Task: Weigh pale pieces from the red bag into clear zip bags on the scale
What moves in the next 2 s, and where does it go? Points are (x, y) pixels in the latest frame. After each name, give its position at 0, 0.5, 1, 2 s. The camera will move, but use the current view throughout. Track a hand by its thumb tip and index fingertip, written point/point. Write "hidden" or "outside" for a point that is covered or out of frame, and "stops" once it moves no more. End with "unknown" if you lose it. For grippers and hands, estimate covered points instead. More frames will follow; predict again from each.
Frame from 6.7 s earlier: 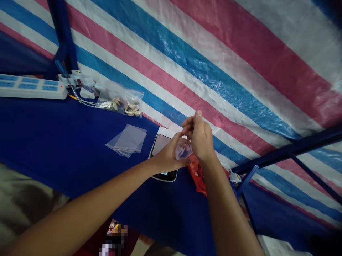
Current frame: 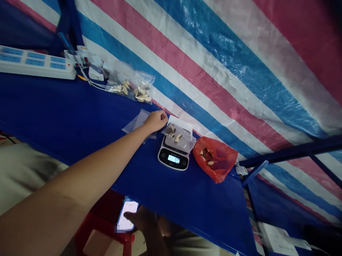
left hand: (166, 120)/(166, 120) (166, 120)/(166, 120) (163, 107)/(163, 109) (155, 124)/(157, 121)

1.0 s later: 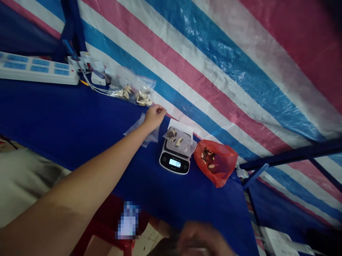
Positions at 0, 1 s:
left hand: (164, 111)/(164, 113) (156, 128)/(158, 125)

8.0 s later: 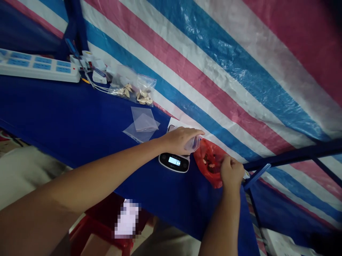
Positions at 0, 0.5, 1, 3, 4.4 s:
left hand: (194, 150)/(205, 135) (196, 140)/(205, 124) (196, 142)/(205, 128) (193, 147)/(203, 135) (194, 148)/(204, 135)
right hand: (225, 155)/(218, 160) (209, 159)/(205, 160) unknown

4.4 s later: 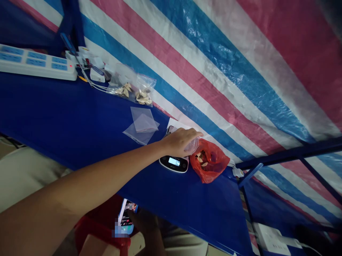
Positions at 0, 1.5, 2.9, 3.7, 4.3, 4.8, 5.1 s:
pale slice with dark edge: hidden hidden hidden hidden (211, 148) (217, 149) (217, 150)
right hand: (130, 207)/(132, 202) (200, 157)/(198, 154) (111, 250)/(117, 244) (174, 246)/(177, 231) (204, 141)/(205, 144) (209, 141)/(210, 143) (211, 139)/(212, 142)

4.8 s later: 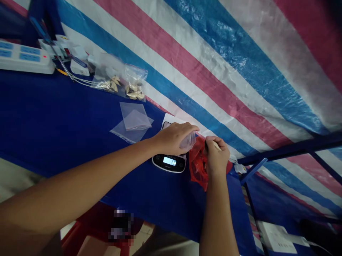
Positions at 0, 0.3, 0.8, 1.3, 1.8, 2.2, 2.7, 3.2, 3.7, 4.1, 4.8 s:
clear zip bag with pale pieces: (187, 141) (189, 139) (175, 88) (190, 113) (178, 135) stops
pale slice with dark edge: (216, 146) (217, 147) hidden hidden hidden hidden hidden (219, 144) (214, 147) (206, 152) (185, 139)
left hand: (190, 147)/(200, 132) (195, 145)/(202, 127) (195, 96)/(191, 67) (195, 130)/(207, 108) (175, 108)/(176, 95) (160, 106)/(160, 102) (159, 109)/(158, 106) (158, 109)/(158, 107) stops
right hand: (207, 137)/(209, 140) (210, 135)/(211, 138) (199, 144)/(199, 148) (208, 140)/(208, 141) (206, 144)/(207, 143) (207, 145)/(207, 147) (205, 152)/(208, 155) (213, 144)/(212, 143) (209, 146)/(209, 150) (205, 151)/(204, 156) (195, 143)/(193, 148)

